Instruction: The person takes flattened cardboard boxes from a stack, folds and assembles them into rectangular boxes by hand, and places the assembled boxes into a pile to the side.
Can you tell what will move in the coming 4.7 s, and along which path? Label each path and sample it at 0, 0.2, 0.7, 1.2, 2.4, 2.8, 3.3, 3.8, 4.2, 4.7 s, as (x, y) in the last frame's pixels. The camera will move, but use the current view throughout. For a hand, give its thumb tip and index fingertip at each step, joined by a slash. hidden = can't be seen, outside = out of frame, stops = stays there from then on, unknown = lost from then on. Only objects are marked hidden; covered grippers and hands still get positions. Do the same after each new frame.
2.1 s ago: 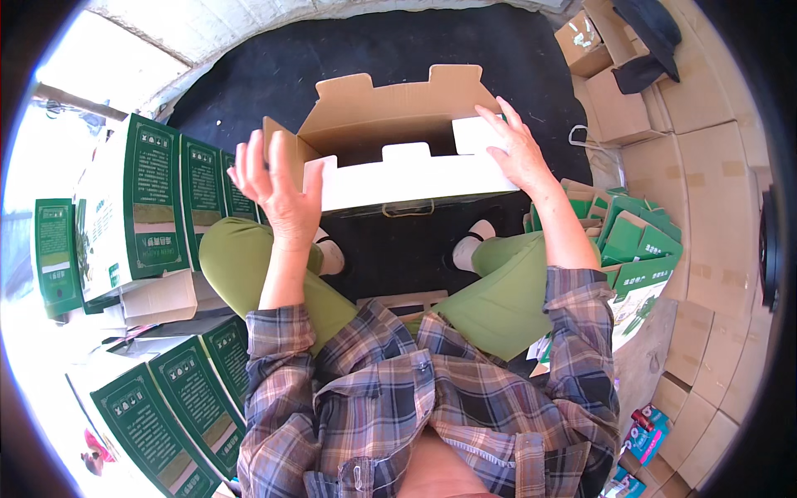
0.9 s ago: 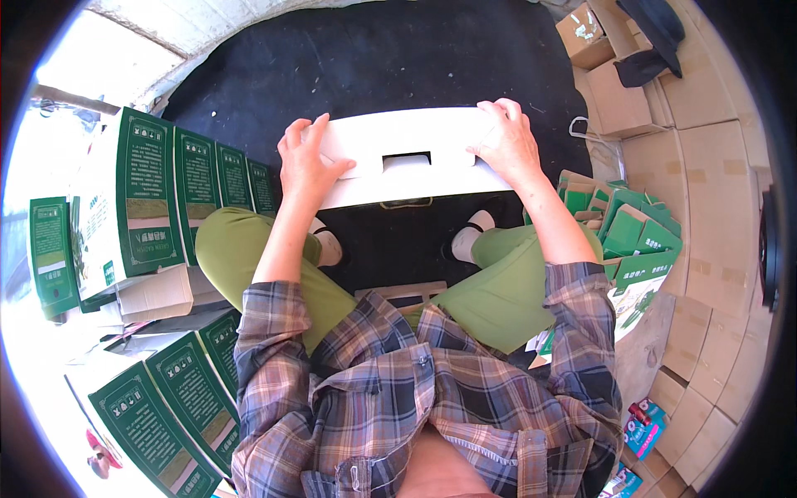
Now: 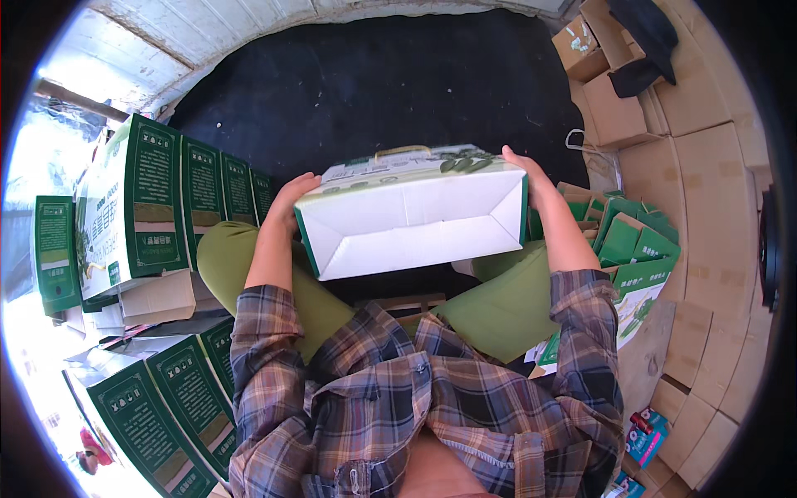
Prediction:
green and white radish gift box: (411, 212) (421, 166) (408, 161) (417, 159) (417, 162) (413, 162) (415, 162) (426, 160) (416, 158) (292, 43)
left hand: (316, 172)/(324, 175) (311, 162)/(301, 155) (312, 167)/(323, 175) (326, 161)/(319, 148) (347, 174)/(336, 145) (359, 188)/(355, 156) (361, 202)/(363, 157) (382, 198)/(382, 158) (393, 205)/(380, 167) (217, 140)/(195, 117)
right hand: (501, 145)/(487, 163) (526, 130)/(515, 139) (502, 164)/(494, 164) (526, 142)/(511, 162) (495, 147)/(495, 139) (484, 192)/(481, 147) (486, 193)/(480, 151) (486, 190)/(476, 147) (510, 161)/(507, 124) (522, 147)/(519, 127)

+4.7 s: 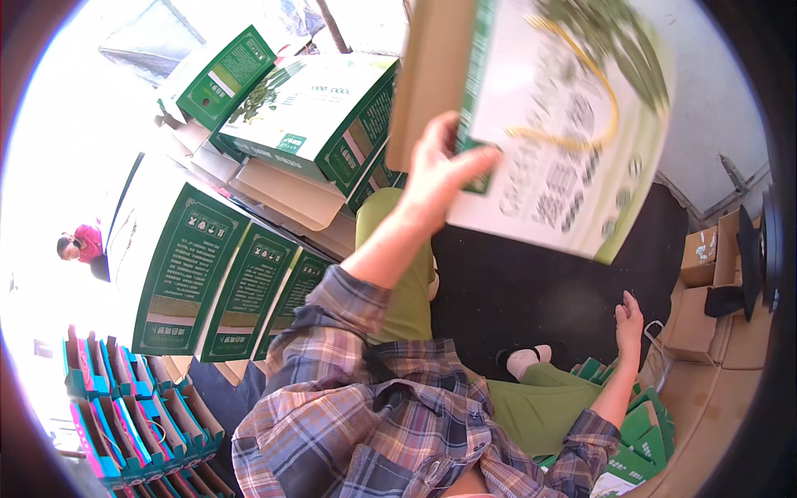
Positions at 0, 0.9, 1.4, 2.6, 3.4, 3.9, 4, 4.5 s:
green and white radish gift box: (548, 124) (293, 71) (294, 65) (299, 142) stops
stack of assembled green boxes: (237, 286) (237, 286) (237, 286) (237, 286) (253, 275) (249, 275) (249, 274) (257, 281)
left hand: (498, 152)/(471, 116) (233, 86)/(245, 79) (232, 86)/(237, 87) (384, 293)/(378, 290) (360, 313)/(343, 301) (345, 310)/(345, 305) (344, 310)/(344, 305) (329, 297)/(326, 299)
right hand: (619, 306)/(626, 290) (600, 303)/(606, 287) (595, 306)/(602, 289) (589, 307)/(592, 288) (585, 294)/(587, 279) (579, 284)/(583, 273) (581, 286)/(585, 276) (592, 306)/(597, 297)

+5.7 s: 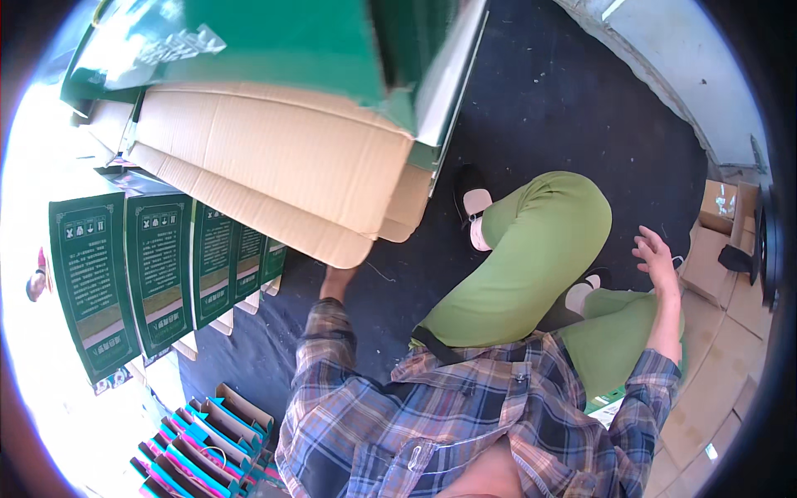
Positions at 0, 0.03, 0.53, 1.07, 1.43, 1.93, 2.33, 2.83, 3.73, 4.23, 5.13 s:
green and white radish gift box: (274, 56) (274, 56) (197, 74) (159, 39) (119, 52) (121, 69) (135, 5) stops
green and white radish gift box: hidden hidden hidden hidden hidden hidden hidden (641, 413) (641, 413) (606, 409) (624, 442)
stack of assembled green boxes: (417, 162) (417, 162) (373, 142) (322, 135) (267, 122) (238, 106) (236, 89) stops
left hand: (362, 246)/(350, 239) (375, 253)/(366, 246) (448, 169)/(426, 149) (405, 142)/(391, 134) (357, 123)/(347, 116) (328, 129)/(306, 118) (364, 183)/(353, 169) (372, 192)/(371, 181) (531, 175)/(547, 158) (518, 179)/(535, 164) (523, 186)/(540, 167)
right hand: (644, 243)/(644, 229) (644, 242)/(644, 227) (628, 239)/(624, 219) (624, 254)/(621, 231) (626, 257)/(622, 235) (621, 262)/(618, 242) (608, 261)/(605, 239) (580, 236)/(580, 208) (660, 378)/(660, 369) (553, 402)/(551, 396) (605, 466)/(604, 460)

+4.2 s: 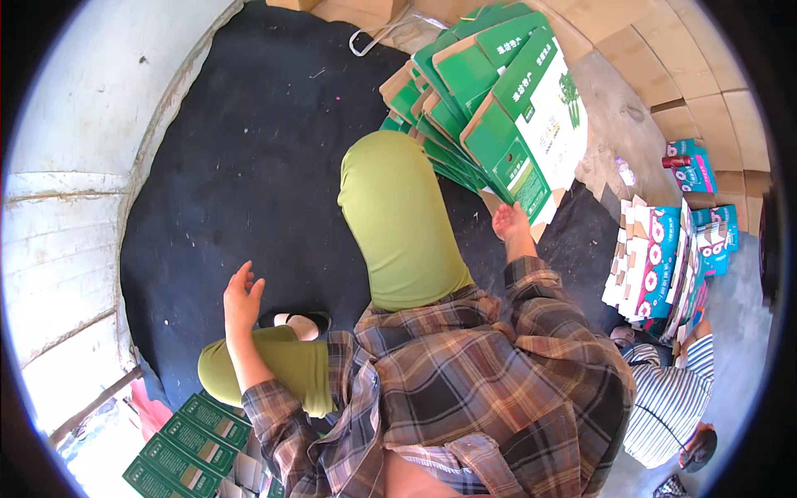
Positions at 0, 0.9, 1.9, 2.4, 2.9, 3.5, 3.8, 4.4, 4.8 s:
green and white radish gift box: (536, 131) (577, 115) (219, 152) (209, 234) (232, 237) (218, 245) (185, 268) (193, 266) (205, 258)
left hand: (259, 279)/(248, 259) (263, 277)/(250, 256) (139, 318)/(136, 295) (163, 329)/(166, 312) (185, 317)/(178, 310) (188, 319)/(181, 316) (165, 348)/(163, 341) (167, 323)/(129, 314) (194, 310)/(180, 300)
right hand: (515, 196)/(507, 200) (601, 146)/(593, 146) (352, 23)/(332, 8) (262, 72)/(261, 58) (278, 95)/(292, 66) (272, 111)/(263, 54) (264, 143)/(226, 103) (270, 150)/(240, 119) (275, 145)/(245, 117)

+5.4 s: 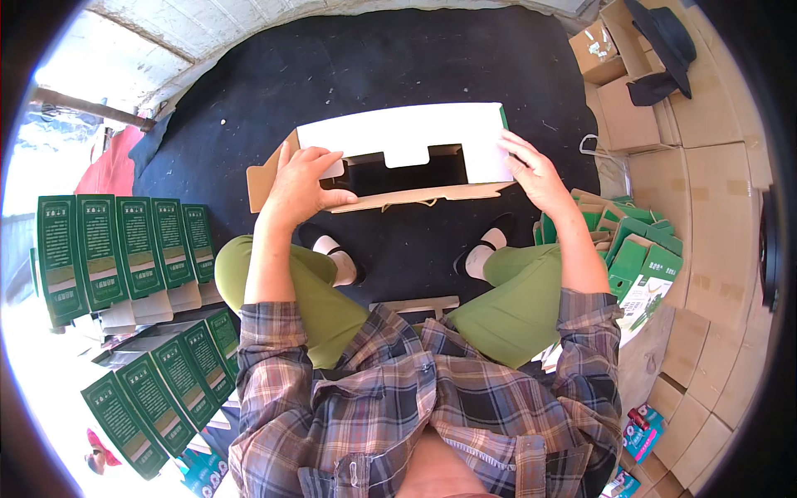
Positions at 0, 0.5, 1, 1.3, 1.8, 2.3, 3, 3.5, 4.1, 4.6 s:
green and white radish gift box: (398, 156) (401, 153) (403, 150) (406, 151) (408, 152) (412, 183) (412, 136) (408, 160) (416, 175) (417, 177)
left hand: (353, 195)/(340, 153) (282, 176)/(279, 136) (351, 169)/(338, 135) (374, 194)/(366, 155) (375, 197)/(371, 166) (284, 151)/(289, 150) (281, 148)/(300, 139) (309, 161)/(323, 171) (342, 184)/(333, 164) (347, 186)/(336, 157)

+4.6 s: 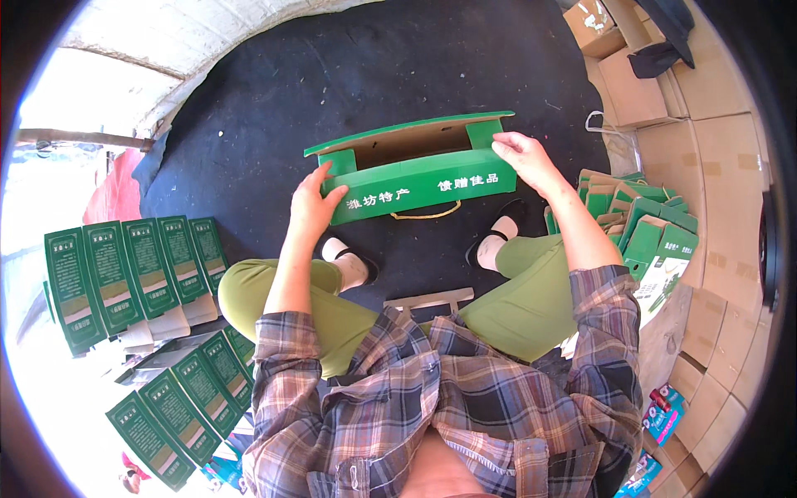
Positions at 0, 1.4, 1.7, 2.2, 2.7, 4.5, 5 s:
green and white radish gift box: (415, 172) (411, 165) (409, 166) (417, 165) (379, 130) (287, 343) (274, 342)
left hand: (344, 188)/(330, 159) (359, 219)/(351, 171) (359, 219)/(355, 173) (384, 210)/(378, 163) (365, 178)/(335, 143) (339, 365)/(312, 361) (280, 344)/(270, 356)
right hand: (492, 142)/(490, 136) (487, 194)/(480, 150) (489, 196)/(480, 151) (498, 195)/(480, 142) (507, 154)/(509, 102) (608, 188)/(607, 174) (545, 264)/(545, 256)

